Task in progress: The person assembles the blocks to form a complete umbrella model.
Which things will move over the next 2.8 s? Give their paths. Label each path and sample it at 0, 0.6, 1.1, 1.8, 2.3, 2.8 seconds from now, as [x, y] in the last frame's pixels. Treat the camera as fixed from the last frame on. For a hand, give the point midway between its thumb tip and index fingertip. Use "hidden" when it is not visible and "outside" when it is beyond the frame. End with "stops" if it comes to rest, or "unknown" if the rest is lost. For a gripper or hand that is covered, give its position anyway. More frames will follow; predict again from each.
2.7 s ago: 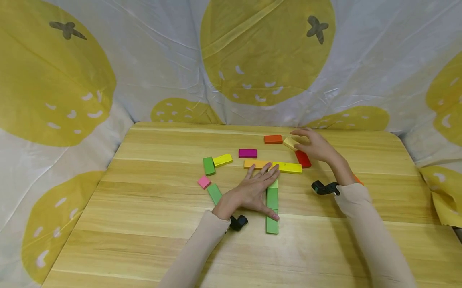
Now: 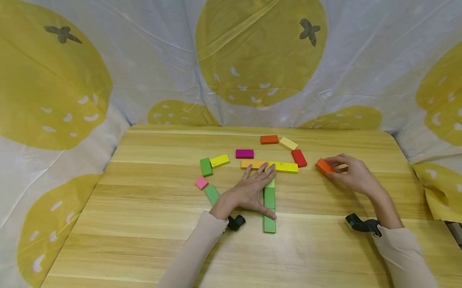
orange block: [326, 167] [277, 145] [267, 150] stops
right hand: [321, 167] [274, 143] [263, 145] [287, 148] [294, 154] unknown

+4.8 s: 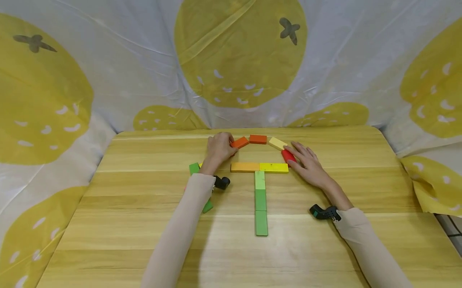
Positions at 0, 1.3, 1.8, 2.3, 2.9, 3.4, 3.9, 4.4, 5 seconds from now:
orange block: [240, 142] [246, 139] stops
left hand: [231, 146] [248, 139] stops

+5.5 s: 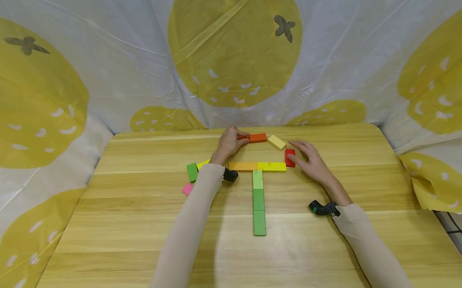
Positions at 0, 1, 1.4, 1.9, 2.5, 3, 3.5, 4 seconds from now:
left hand: [245, 137] [245, 137] [247, 138] [249, 137] [250, 136] [249, 134] [237, 141] unknown
right hand: [284, 149] [277, 143] stops

